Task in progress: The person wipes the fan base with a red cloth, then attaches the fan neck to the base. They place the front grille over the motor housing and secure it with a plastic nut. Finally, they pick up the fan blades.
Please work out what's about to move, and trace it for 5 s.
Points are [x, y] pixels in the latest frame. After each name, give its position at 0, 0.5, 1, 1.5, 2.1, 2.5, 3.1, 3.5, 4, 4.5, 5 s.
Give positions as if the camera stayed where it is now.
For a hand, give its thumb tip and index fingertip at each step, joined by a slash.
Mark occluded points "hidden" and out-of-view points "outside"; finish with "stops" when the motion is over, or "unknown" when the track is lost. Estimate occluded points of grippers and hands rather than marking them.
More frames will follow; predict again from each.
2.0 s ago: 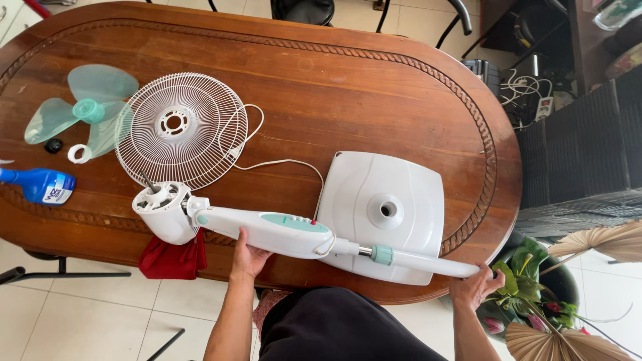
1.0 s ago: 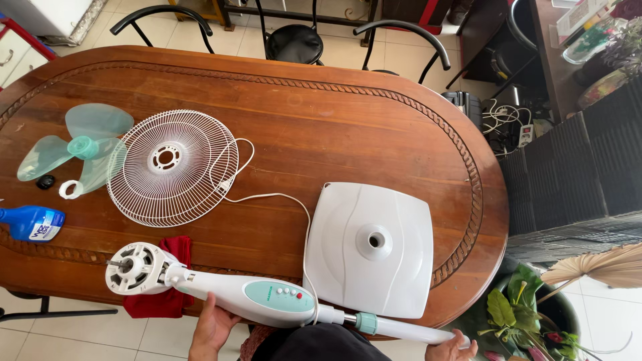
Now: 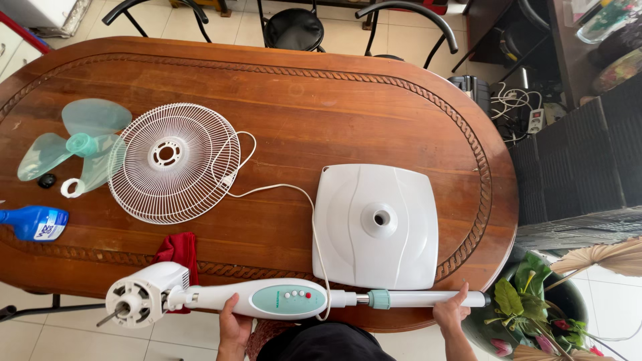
white fan stand with motor and teal control panel: [285, 299] [286, 287] [288, 278] [285, 272] [299, 294] [300, 286] [286, 274] [286, 263] [266, 260] [256, 263] [256, 266]
left hand: [234, 294]/[239, 286] [236, 285]/[243, 276] [237, 279]/[243, 270] [235, 274]/[244, 266] [252, 304]/[261, 304] [242, 322]/[257, 300] [136, 325]/[161, 295] [127, 283]/[112, 249] [152, 267]/[146, 239] [145, 230]/[154, 226] [154, 206]/[160, 209]
right hand: [437, 300]/[473, 281] [438, 281]/[469, 260] [424, 248]/[426, 225] outside [211, 305]/[186, 274] [244, 305]/[226, 274] [240, 295]/[232, 267] [238, 283]/[234, 254] [211, 281]/[200, 233] [180, 270]/[167, 240] [176, 278]/[174, 241]

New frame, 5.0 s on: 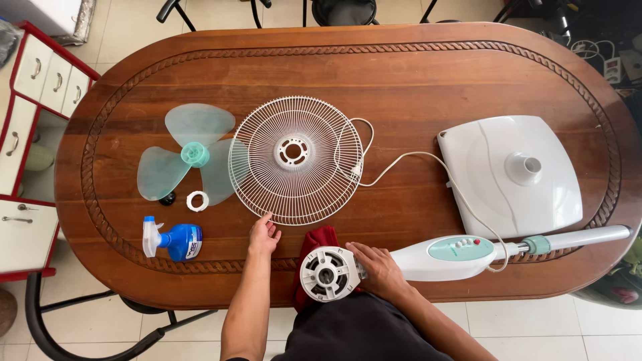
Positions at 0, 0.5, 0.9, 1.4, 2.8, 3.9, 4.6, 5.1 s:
white fan stand with motor and teal control panel: [456, 254] [454, 250] [453, 250] [455, 250] [452, 244] [450, 252] [472, 251] [486, 250]
round white wire fan grille: [294, 156] [294, 156] [294, 156] [296, 153] [295, 151] [234, 128] [176, 250] [240, 250]
left hand: [270, 211]/[267, 214] [301, 202]/[279, 180] [315, 220]/[303, 180] [313, 205]/[297, 164] [326, 199]/[311, 150] [221, 118]/[223, 122] [197, 240]/[207, 226] [262, 249]/[270, 230]
right hand: [353, 280]/[349, 242] [352, 274]/[347, 240] [350, 275]/[346, 242] [350, 274]/[346, 241] [349, 267]/[345, 239] [343, 270]/[342, 247] [361, 259]/[360, 235] [377, 240]/[377, 218]

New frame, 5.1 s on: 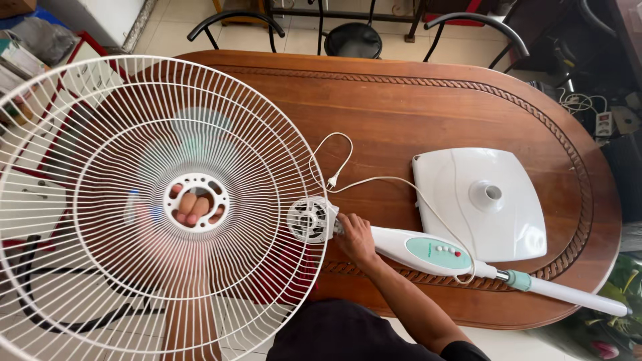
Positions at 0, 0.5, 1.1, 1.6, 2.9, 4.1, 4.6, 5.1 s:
white fan stand with motor and teal control panel: [436, 254] [440, 241] [436, 233] [435, 235] [434, 232] [436, 234] [432, 231] [424, 228]
round white wire fan grille: [191, 203] [268, 203] [308, 200] [309, 197] [304, 193] [310, 193] [311, 176] [307, 163]
left hand: [217, 213]/[229, 200] [261, 209]/[273, 194] [288, 198]/[302, 188] [290, 191]/[302, 184] [262, 187]/[288, 173] [222, 209]/[232, 193] [238, 210]/[228, 195] [250, 219]/[226, 197]
right hand: [338, 235]/[338, 213] [332, 206]/[329, 192] [332, 201]/[327, 193] [337, 198]/[330, 191] [341, 195]/[332, 190] [346, 190]/[334, 188] [350, 203]/[362, 185] [352, 197]/[347, 186]

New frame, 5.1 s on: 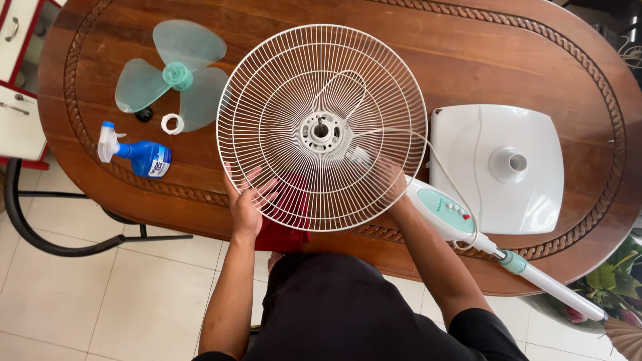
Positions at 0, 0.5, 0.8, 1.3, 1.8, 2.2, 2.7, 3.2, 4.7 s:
white fan stand with motor and teal control panel: [441, 213] [441, 212] [445, 214] [442, 226] [434, 227] [437, 227] [445, 234] [445, 234] [434, 224]
round white wire fan grille: [321, 130] [321, 133] [322, 134] [323, 142] [328, 135] [332, 134] [340, 136] [342, 137] [331, 129]
left hand: [252, 190]/[227, 162] [255, 191]/[238, 180] [242, 172]/[238, 161] [250, 194]/[240, 170] [264, 196]/[253, 174] [268, 193]/[257, 177] [271, 193]/[254, 173] [278, 193]/[259, 178] [324, 166]/[316, 145]
right hand: [367, 168]/[363, 155] [365, 170]/[362, 154] [364, 169]/[363, 153] [359, 178]/[355, 162] [362, 179]/[360, 164] [361, 177]/[360, 163] [365, 176]/[364, 161] [365, 174]/[366, 159] [368, 170]/[370, 159]

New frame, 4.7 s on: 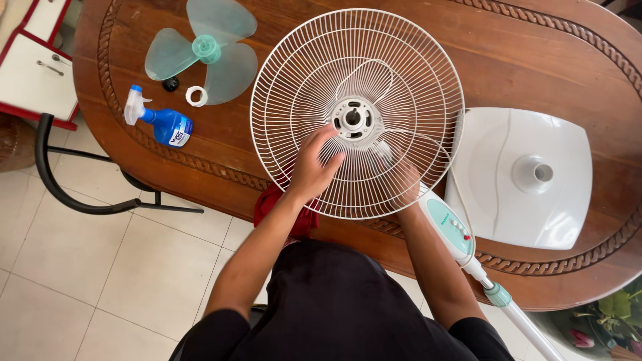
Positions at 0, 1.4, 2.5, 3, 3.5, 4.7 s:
white fan stand with motor and teal control panel: [446, 226] [436, 222] [430, 240] [451, 244] [456, 243] [461, 240]
round white wire fan grille: [354, 117] [373, 119] [365, 136] [370, 134] [368, 133] [367, 129]
white plastic ring nut: [197, 96] [197, 96] [216, 130] [248, 148] [253, 143] [367, 125]
left hand: [342, 154]/[337, 132] [214, 118]/[197, 99] [228, 140]/[229, 133] [252, 157]/[249, 156] [244, 153]/[248, 149] [376, 140]/[371, 103]

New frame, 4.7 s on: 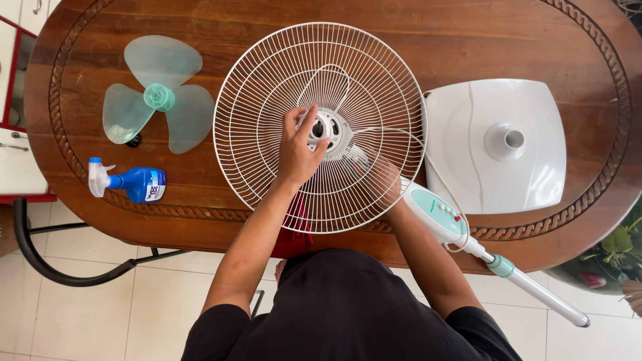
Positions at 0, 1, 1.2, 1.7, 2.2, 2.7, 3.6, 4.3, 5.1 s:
white plastic ring nut: [315, 127] [323, 129] [324, 129] [328, 131] [323, 132] [326, 135] [324, 131] stops
left hand: [328, 140]/[312, 106] [329, 146]/[317, 98] [330, 147]/[321, 98] [337, 147]/[332, 111] [337, 147]/[357, 132] [346, 179]/[340, 148] [334, 161]/[307, 130] [359, 138]/[345, 120] [338, 154]/[324, 141]
right hand: [355, 166]/[350, 154] [357, 165]/[349, 154] [359, 166]/[351, 155] [359, 166]/[350, 155] [362, 166]/[354, 154] [377, 154]/[361, 147] [371, 150]/[354, 142] [367, 155]/[350, 148] unknown

